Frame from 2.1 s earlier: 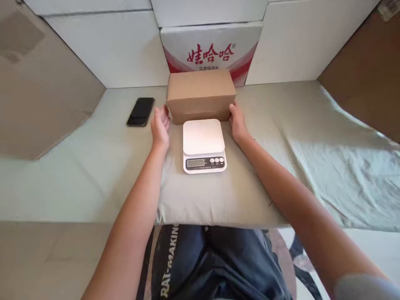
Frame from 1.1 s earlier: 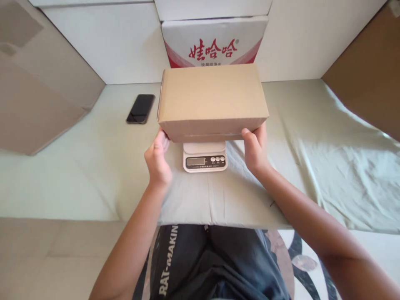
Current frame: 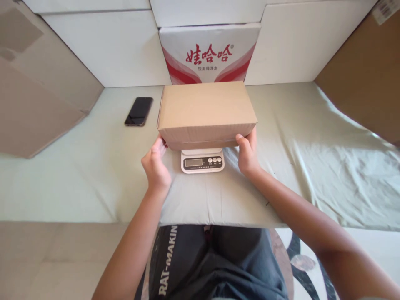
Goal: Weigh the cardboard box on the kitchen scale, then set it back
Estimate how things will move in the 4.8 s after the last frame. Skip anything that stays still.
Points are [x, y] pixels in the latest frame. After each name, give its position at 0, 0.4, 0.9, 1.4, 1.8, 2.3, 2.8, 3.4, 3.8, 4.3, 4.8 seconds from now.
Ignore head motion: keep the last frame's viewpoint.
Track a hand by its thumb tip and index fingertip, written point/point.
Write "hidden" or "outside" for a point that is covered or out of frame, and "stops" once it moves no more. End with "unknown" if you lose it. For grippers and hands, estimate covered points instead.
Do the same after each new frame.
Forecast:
small brown cardboard box: [207, 115] [206, 115] [206, 115] [206, 116] [207, 115] [207, 115] [207, 115] [209, 97] [198, 92] stops
left hand: [152, 144]/[164, 133] [149, 144]/[163, 135] [146, 143]/[160, 131] [151, 142]/[164, 132] [139, 138]/[155, 126] [139, 126]/[156, 121] [145, 141]/[160, 132] [154, 125]/[166, 118] [160, 104]/[170, 103] [160, 102]/[171, 101] [155, 105]/[167, 103]
right hand: [236, 135]/[236, 117] [236, 135]/[236, 115] [250, 131]/[257, 106] [241, 136]/[240, 113] [254, 130]/[255, 107] [259, 125]/[250, 114] [257, 137]/[247, 117] [254, 124]/[248, 99] [227, 100]/[226, 86] [225, 102]/[225, 91] [228, 103]/[232, 93]

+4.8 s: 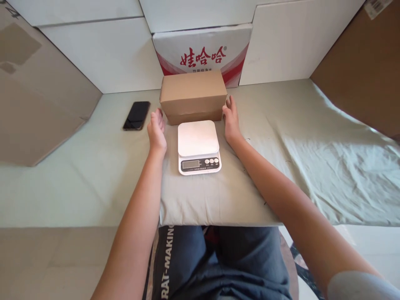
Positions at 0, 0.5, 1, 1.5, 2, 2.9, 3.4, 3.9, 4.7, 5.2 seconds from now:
small brown cardboard box: [193, 97] [193, 97] [191, 78] [199, 109] [201, 118] stops
left hand: [151, 109]/[163, 106] [155, 105]/[166, 105] [146, 108]/[159, 98] [152, 156]/[161, 135] [156, 155]/[162, 135] [139, 142]/[158, 131] [143, 144]/[160, 134] [125, 143]/[143, 124] [132, 144]/[150, 128] [144, 146]/[159, 135]
right hand: [223, 104]/[227, 94] [218, 106]/[216, 95] [220, 107]/[225, 83] [227, 143]/[234, 116] [228, 143]/[232, 120] [243, 137]/[239, 116] [240, 137]/[234, 118] [257, 128]/[256, 109] [254, 129]/[245, 118] [242, 136]/[232, 124]

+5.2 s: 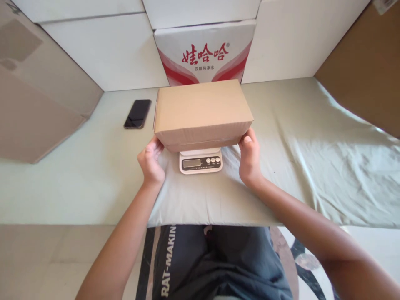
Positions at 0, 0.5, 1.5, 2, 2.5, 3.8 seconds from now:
small brown cardboard box: [202, 115] [200, 105] [198, 95] [198, 95] [197, 95] [202, 116]
left hand: [146, 144]/[160, 134] [146, 138]/[160, 124] [151, 108]/[163, 105] [147, 111]/[163, 107] [155, 111]/[171, 107] [147, 157]/[160, 137]
right hand: [245, 135]/[234, 123] [241, 130]/[234, 113] [231, 102]/[232, 96] [228, 105]/[224, 98] [222, 107]/[220, 100] [236, 142]/[236, 121]

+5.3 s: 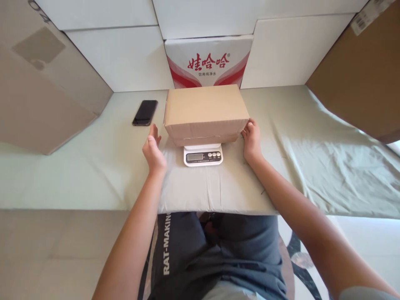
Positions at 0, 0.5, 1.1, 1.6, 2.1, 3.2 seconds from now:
left hand: [148, 134]/[154, 123] [147, 134]/[154, 123] [147, 134]/[155, 123] [148, 134]/[156, 123] [152, 135]/[160, 123] [164, 140]/[173, 128]
right hand: [248, 122]/[244, 118] [246, 124]/[243, 119] [249, 131]/[252, 118] [254, 125]/[253, 120] [249, 127]/[248, 121] [239, 129]/[229, 119]

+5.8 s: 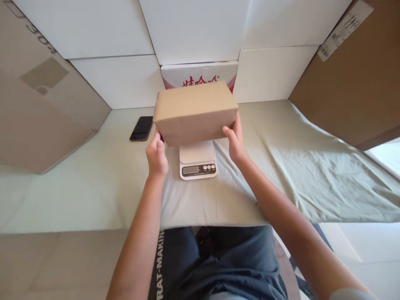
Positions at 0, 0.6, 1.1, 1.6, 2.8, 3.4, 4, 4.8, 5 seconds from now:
small brown cardboard box: [196, 113] [195, 130] [197, 131] [198, 130] [197, 131] [193, 102] [196, 114] stops
right hand: [223, 125]/[225, 104] [221, 143]/[224, 122] [222, 145]/[222, 131] [285, 128]/[285, 118] [243, 130]/[231, 120] [225, 109]/[222, 94] [218, 114]/[217, 107] unknown

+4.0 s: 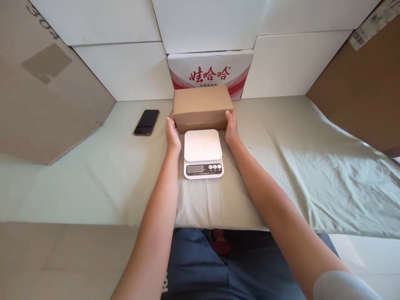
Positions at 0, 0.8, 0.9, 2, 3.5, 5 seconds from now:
small brown cardboard box: [202, 109] [202, 110] [202, 109] [203, 99] [206, 129] [206, 128]
left hand: [162, 115]/[175, 111] [160, 117]/[173, 111] [161, 116]/[173, 110] [164, 116]/[176, 107] [162, 158]/[173, 138] [149, 150]/[166, 138]

